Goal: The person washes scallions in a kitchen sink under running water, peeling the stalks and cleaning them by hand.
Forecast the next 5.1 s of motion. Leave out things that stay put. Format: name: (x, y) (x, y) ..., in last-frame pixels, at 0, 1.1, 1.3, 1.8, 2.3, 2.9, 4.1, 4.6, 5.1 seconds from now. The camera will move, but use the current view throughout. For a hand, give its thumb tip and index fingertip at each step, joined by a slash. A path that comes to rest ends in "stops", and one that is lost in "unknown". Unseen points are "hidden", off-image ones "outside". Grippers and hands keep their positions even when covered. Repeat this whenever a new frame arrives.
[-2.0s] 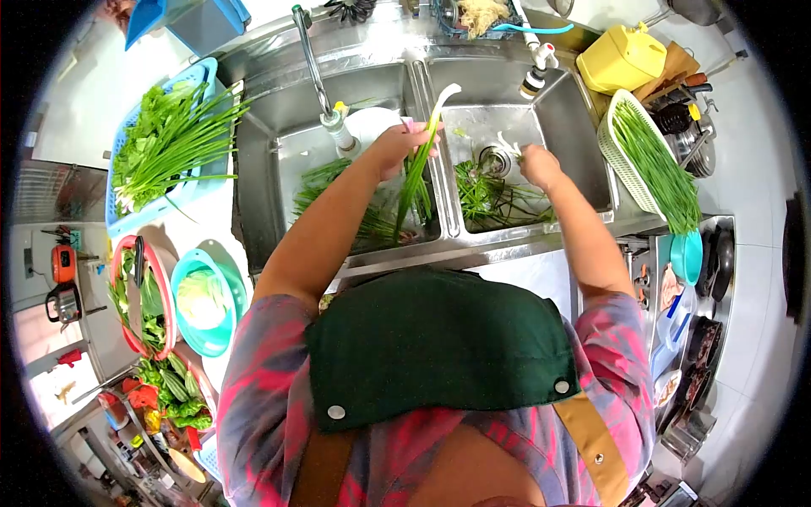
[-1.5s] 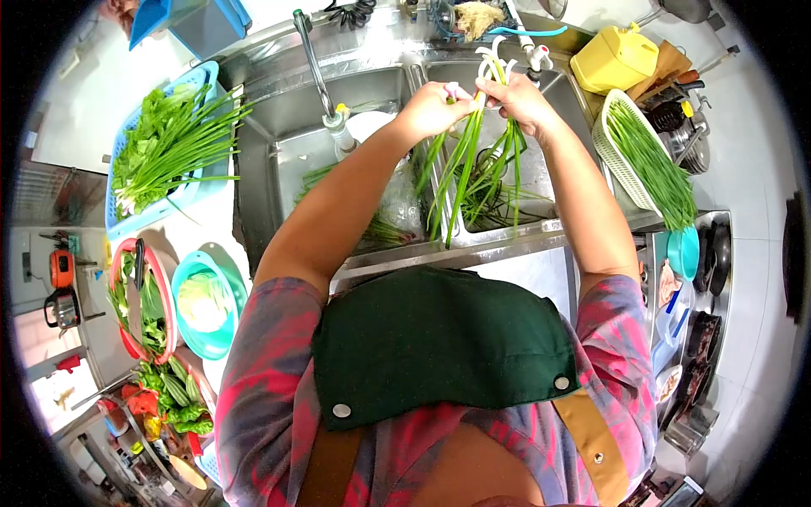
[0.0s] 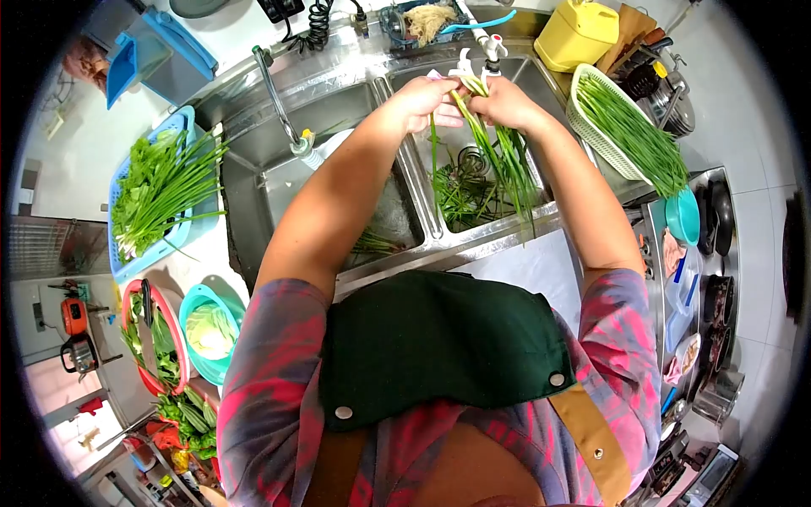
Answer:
bunch of scallions: (494, 133) (502, 132) (498, 130) (524, 124) (502, 129) (529, 149) (349, 206) (359, 192) (236, 141)
left hand: (456, 82)/(465, 90) (457, 103)/(459, 107) (469, 105)/(465, 106) (437, 93)/(438, 98) (414, 60)/(424, 65) (387, 70)/(401, 71) (322, 183)/(329, 174) (320, 159)/(323, 152) (188, 128)/(196, 126)
right hand: (466, 103)/(464, 101) (472, 95)/(479, 86) (465, 89)/(472, 83) (495, 101)/(493, 92) (463, 101)/(469, 97) (491, 123)/(493, 115) (294, 157)/(305, 148) (322, 151)/(312, 150) (364, 208)/(363, 213)

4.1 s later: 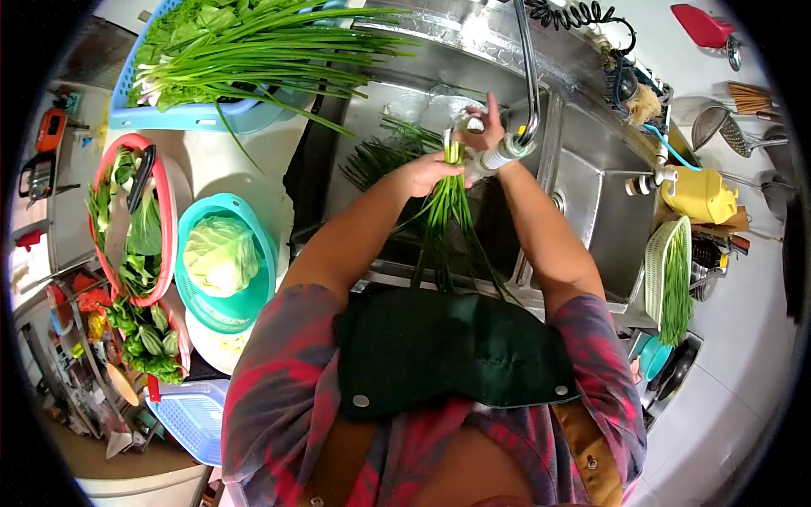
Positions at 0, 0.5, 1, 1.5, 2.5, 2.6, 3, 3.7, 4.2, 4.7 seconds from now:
bunch of scallions: (450, 190) (463, 180) (445, 62) (424, 36) (239, 24) (244, 45) (251, 48) (244, 54) stops
bunch of scallions: (378, 162) (378, 162) (378, 162) (378, 162) (378, 162) (378, 162) (378, 162) (378, 162) (380, 180) (415, 183)
left hand: (464, 168)/(472, 161) (468, 133)/(470, 125) (456, 4)/(462, 11) outside (111, 22)/(133, 15) (162, 20)/(170, 24) (187, 28)/(128, 85) (432, 191)/(432, 184) (430, 236)/(435, 228) (479, 161)/(477, 165)
right hand: (459, 119)/(462, 110) (480, 131)/(466, 116) (470, 209)/(465, 212) (530, 226)/(526, 215) (560, 244)/(558, 237) (555, 247)/(553, 243) (545, 244)/(543, 238) (532, 255)/(533, 254) (530, 250)/(533, 247) (526, 256)/(531, 253)

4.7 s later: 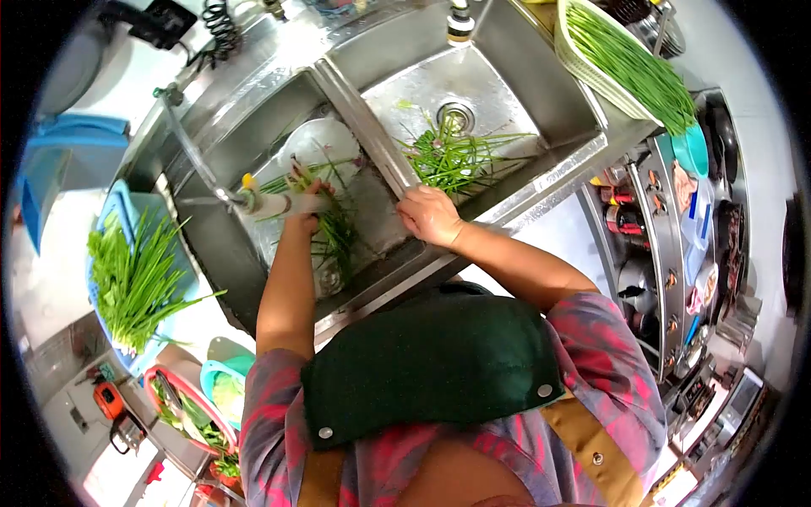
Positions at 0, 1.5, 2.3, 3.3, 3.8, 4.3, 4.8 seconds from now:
bunch of scallions: (329, 222) (328, 266) (303, 262) (305, 260) (299, 265) (322, 242) (336, 244)
left hand: (320, 180)/(325, 182) (343, 244)/(340, 233) (288, 231)/(291, 223) (310, 241)/(303, 231) (303, 236)/(303, 230) (328, 215)/(332, 206) (350, 215)/(347, 209)
right hand: (408, 217)/(407, 212) (390, 132)/(390, 126) (301, 246)/(297, 242) (298, 221)/(296, 219) (332, 158)/(340, 152) (387, 151)/(387, 155) (354, 189)/(361, 184)

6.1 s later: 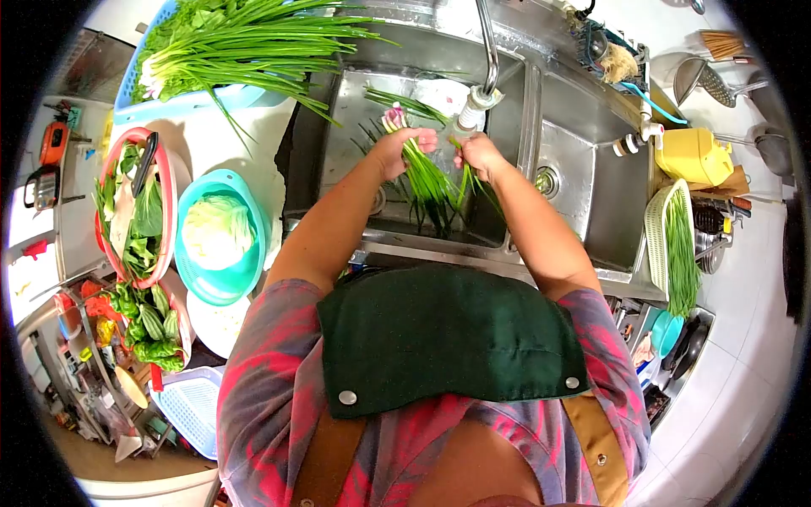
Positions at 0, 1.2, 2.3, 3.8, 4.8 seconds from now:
left hand: (419, 128)/(432, 134) (441, 139)/(443, 143) (465, 153)/(463, 150) (446, 143)/(444, 140) (448, 160)/(445, 152)
right hand: (451, 136)/(449, 143) (564, 190)/(570, 184) (481, 120)/(481, 117) (579, 193)/(588, 187) (486, 139)/(489, 135)

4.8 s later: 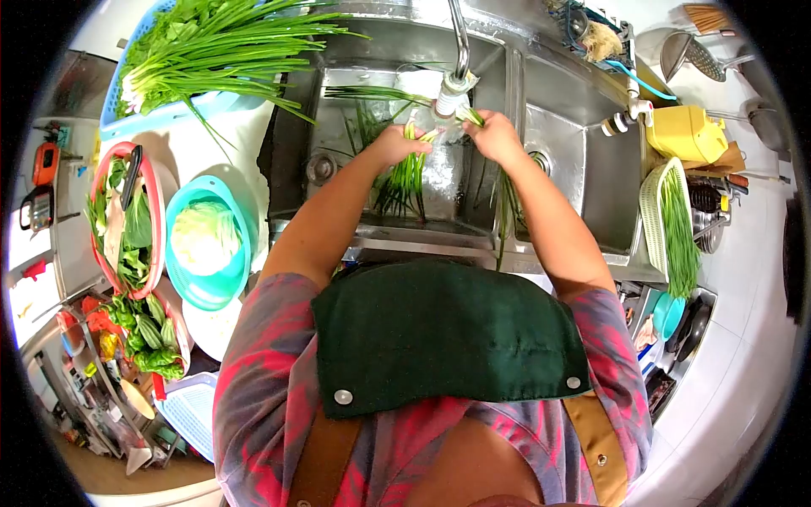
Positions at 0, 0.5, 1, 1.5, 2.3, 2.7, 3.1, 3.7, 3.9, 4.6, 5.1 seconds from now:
bunch of scallions: (408, 171) (424, 160) (431, 166) (427, 160) (410, 180) (415, 184) (434, 174) (431, 167) (437, 167) (432, 171) (440, 172)
left hand: (429, 149)/(427, 142) (439, 139)/(445, 127) (437, 143)/(444, 134) (444, 144)/(444, 136) (438, 165)/(436, 160) (440, 163)/(443, 163) (433, 160)/(441, 149) (430, 147)/(430, 142) (427, 156)/(426, 155) (444, 141)/(453, 140) (435, 144)/(433, 139)
right hand: (466, 125)/(470, 122) (605, 154)/(608, 154) (441, 151)/(445, 145) (443, 147)/(447, 142) (582, 123)/(585, 122) (543, 165)/(550, 162) (433, 143)/(436, 142) (436, 133)/(438, 135) (455, 122)/(457, 124) (618, 158)/(619, 160) (439, 147)/(442, 144)

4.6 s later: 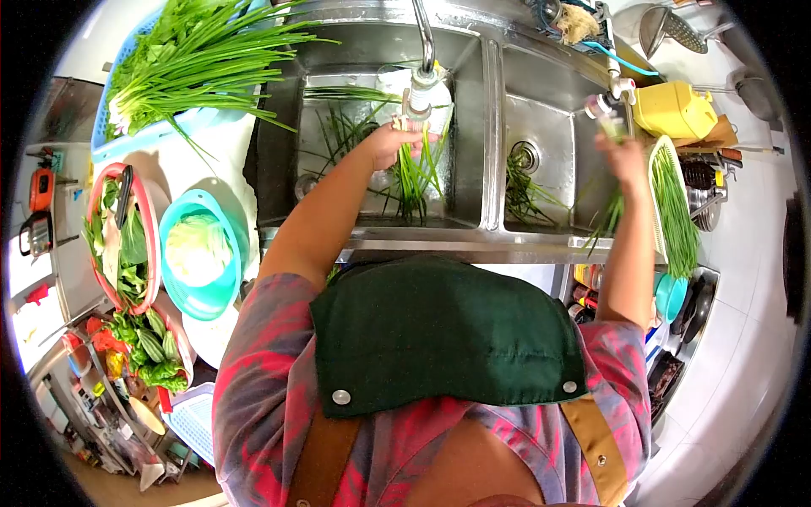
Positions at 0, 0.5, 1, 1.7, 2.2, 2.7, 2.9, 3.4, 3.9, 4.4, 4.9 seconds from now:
bunch of scallions: (413, 167) (422, 168) (392, 182) (421, 168) (492, 132) (435, 161) (447, 162) (447, 159) (468, 162) (464, 166) (475, 172)
left hand: (423, 137)/(433, 135) (414, 140)/(413, 136) (412, 157)/(415, 155) (414, 151)/(422, 146) (379, 136)/(371, 135) (408, 120)/(412, 116) (398, 120)/(402, 116) (390, 116)/(396, 117) (377, 117)/(380, 114) (430, 133)/(442, 131) (446, 136)/(453, 125)
right hand: (601, 139)/(603, 140) (418, 143)/(421, 140) (544, 94)/(549, 95) (415, 131)/(419, 132) (495, 80)/(487, 83) (416, 134)/(421, 130) (420, 131)/(423, 130) (414, 131)/(420, 128) (454, 120)/(457, 125) (449, 122)/(452, 123) (459, 130)/(464, 132)

